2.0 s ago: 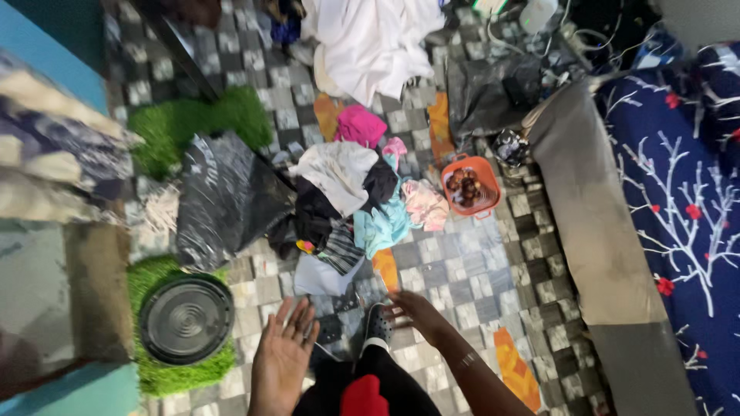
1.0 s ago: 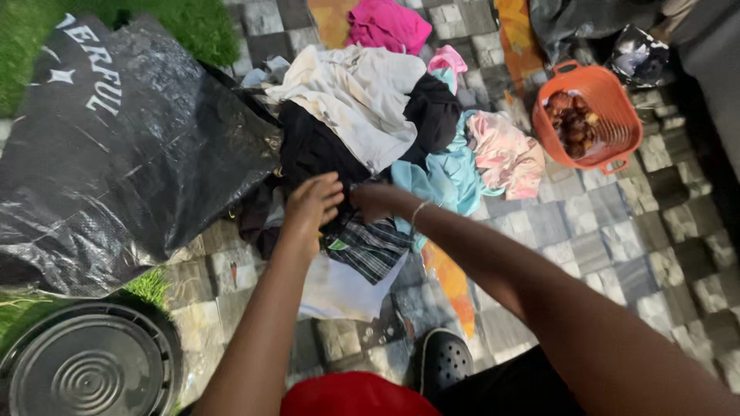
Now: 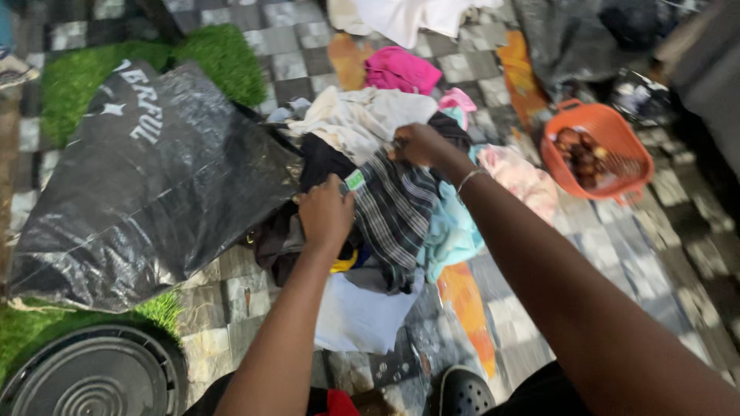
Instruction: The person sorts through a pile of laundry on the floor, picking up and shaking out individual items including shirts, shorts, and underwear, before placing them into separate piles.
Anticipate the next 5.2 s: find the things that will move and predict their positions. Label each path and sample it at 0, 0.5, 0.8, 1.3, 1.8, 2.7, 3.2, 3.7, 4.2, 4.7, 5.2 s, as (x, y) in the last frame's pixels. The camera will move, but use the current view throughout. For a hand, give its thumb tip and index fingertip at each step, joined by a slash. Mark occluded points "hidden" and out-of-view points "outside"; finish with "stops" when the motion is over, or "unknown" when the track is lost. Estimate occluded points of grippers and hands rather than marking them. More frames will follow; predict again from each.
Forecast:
grey plaid boxer shorts: (391, 217) (393, 247) (393, 237) hidden hidden (432, 229) (491, 217) (511, 228) (426, 237) (488, 272) (412, 292)
left hand: (353, 195)/(338, 188) (355, 228)/(341, 215) (353, 228)/(336, 216) (352, 228)/(347, 225) (355, 241)/(346, 241) (431, 244)/(408, 242) (510, 284)/(466, 286) outside (565, 277)/(491, 281) (621, 325)/(574, 288) (424, 367)/(415, 367)
right hand: (389, 160)/(394, 142) (380, 207)/(374, 155) (382, 194)/(378, 156) (390, 201)/(393, 204) (379, 190)/(368, 180) (461, 189)/(433, 196) (550, 134)/(534, 141) (651, 55)/(635, 48) (612, 266)/(573, 234) (556, 228)/(483, 221) (423, 254)/(411, 242)

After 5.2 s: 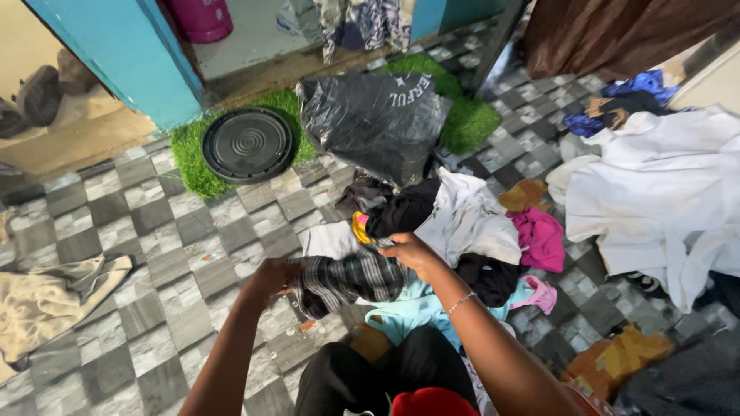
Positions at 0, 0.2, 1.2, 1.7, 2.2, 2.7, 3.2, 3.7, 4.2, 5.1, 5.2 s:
grey plaid boxer shorts: (350, 281) (329, 269) (291, 287) stops
light blue shirt: (414, 310) (414, 310) (411, 308) (432, 251) (421, 137) (414, 223) (363, 214) (376, 259) (318, 304) (289, 256) (266, 285)
left hand: (301, 266)/(298, 269) (276, 250)/(272, 259) (362, 318)/(354, 295) (374, 318)/(367, 287) (417, 202)/(407, 167) (241, 164)/(267, 121) (117, 107)/(163, 113) (66, 71)/(96, 54) outside outside outside
right hand: (380, 248)/(386, 241) (356, 234)/(357, 228) (400, 294)/(407, 283) (437, 198)/(439, 191) outside (598, 28)/(587, 20) (638, 40)/outside (502, 215)/(483, 190) (479, 197)/(454, 179) (451, 214)/(429, 207) (434, 229)/(410, 226)

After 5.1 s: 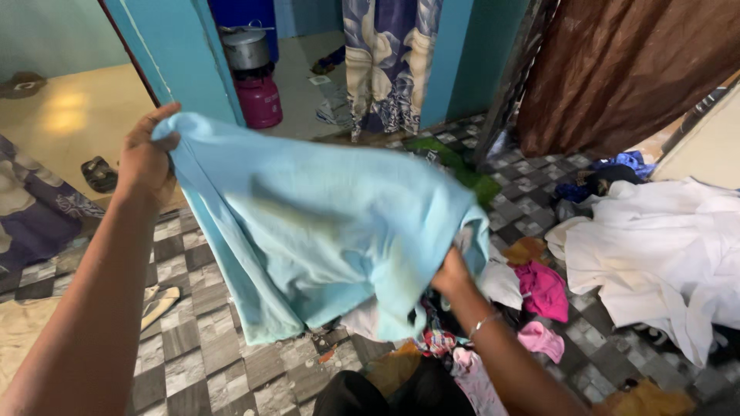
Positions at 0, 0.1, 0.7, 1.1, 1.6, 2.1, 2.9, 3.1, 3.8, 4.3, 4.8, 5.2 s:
light blue shirt: (324, 225) (307, 244) (338, 241) (327, 240) (330, 180) (335, 229) (349, 235) (350, 242) (360, 201) (368, 242) (363, 224) (336, 212)
left hand: (176, 135)/(176, 105) (181, 142)/(184, 118) (141, 146)/(143, 140) (163, 145)/(157, 111) (88, 98)/(100, 89) (320, 119)/(304, 109) (293, 111)/(333, 111) (306, 117)/(344, 121) (320, 142)/(295, 139) (359, 192)/(362, 185) (355, 170)/(349, 153) (300, 136)/(325, 136)
right hand: (438, 228)/(422, 222) (425, 236)/(407, 234) (521, 164)/(500, 167) (478, 217)/(464, 190) (541, 138)/(520, 135) (346, 118)/(343, 116) (382, 182)/(367, 175) (386, 204)/(360, 185) (384, 159)/(378, 133) (363, 153)/(365, 122) (402, 201)/(384, 178) (367, 276)/(371, 235)

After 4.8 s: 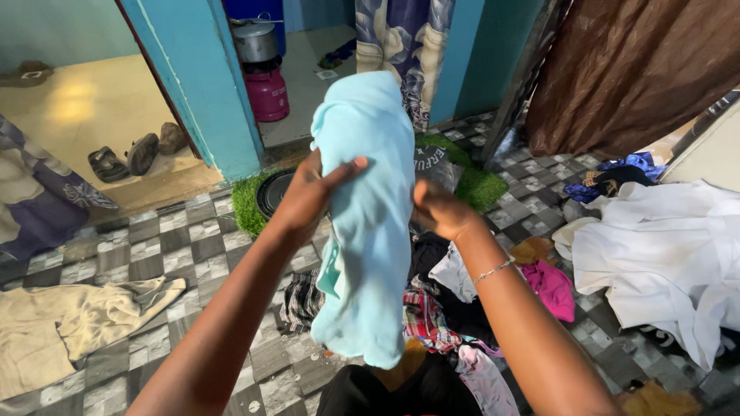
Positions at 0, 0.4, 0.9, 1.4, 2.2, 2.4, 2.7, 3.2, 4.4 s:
light blue shirt: (367, 220) (338, 207) (389, 211) (364, 272) (331, 324) (300, 319) (244, 281) (262, 311) (262, 311)
small white garment: (456, 272) (456, 272) (456, 272) (456, 272) (456, 272) (456, 272) (456, 272) (456, 272) (438, 204)
left hand: (362, 166)/(355, 148) (305, 130)/(330, 130) (363, 199)/(402, 194) (332, 251)/(314, 250) (286, 320)/(303, 316) (264, 319)/(277, 316) (227, 297)/(232, 292) (272, 365)/(270, 380) (382, 290)/(383, 280)
right hand: (408, 197)/(388, 172) (371, 271)/(373, 230) (389, 255)/(359, 258) (410, 276)/(386, 277) (361, 286)/(345, 296) (370, 279)/(360, 289) (403, 282)/(392, 291) (436, 287)/(437, 289) (470, 209)/(471, 186)

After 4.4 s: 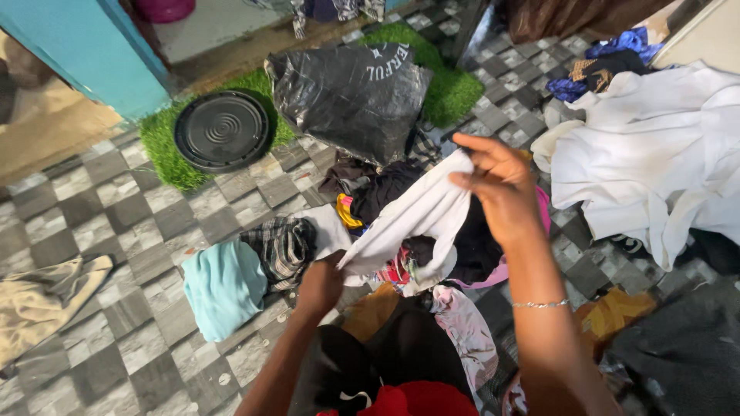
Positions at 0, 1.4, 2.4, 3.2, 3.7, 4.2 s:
small white garment: (414, 217) (330, 212) (367, 244) (374, 219) (364, 225) (377, 280)
left hand: (349, 270)/(349, 255) (307, 173)/(326, 171) (346, 259)/(342, 250) (324, 274)/(326, 259) (346, 260)/(329, 207) (366, 306)/(368, 285)
right hand: (455, 182)/(454, 145) (323, 202)/(321, 141) (446, 260)/(379, 259) (428, 242)/(419, 223) (440, 230)/(430, 217) (384, 256)/(364, 250)

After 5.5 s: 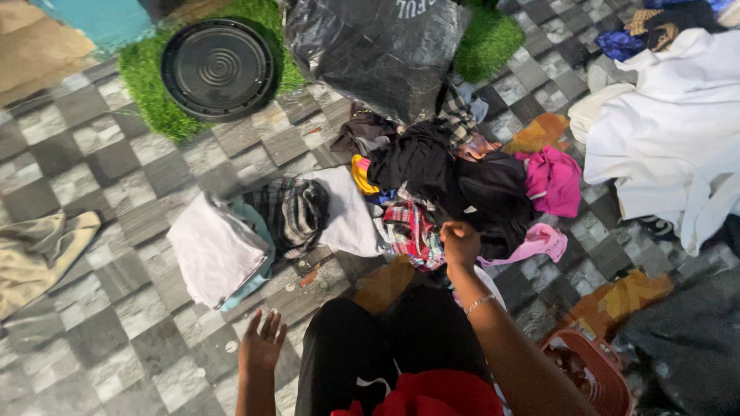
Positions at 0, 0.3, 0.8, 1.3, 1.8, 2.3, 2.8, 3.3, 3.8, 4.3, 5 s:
black underwear shorts: (414, 162) (408, 162) (387, 224) (379, 193) (373, 146) (370, 164) (285, 242) (300, 212) (301, 240) (322, 225) (278, 245)
left hand: (255, 318)/(258, 310) (270, 311)/(277, 306) (359, 199)/(386, 203) (366, 149)/(400, 143) (313, 130)/(325, 106) (298, 206)/(278, 213) (4, 347)/(4, 342) (141, 357)/(140, 338) (35, 356)/(62, 343) outside/(123, 391) (217, 310)/(221, 272)
right hand: (441, 228)/(439, 226) (433, 191)/(435, 189) (444, 219)/(441, 214) (446, 159)/(436, 134) (480, 77)/(468, 73) (448, 108)/(444, 88) (415, 272)/(401, 261) (398, 203)/(410, 198) (441, 310)/(383, 320) (451, 274)/(462, 244) (225, 395)/(205, 320)

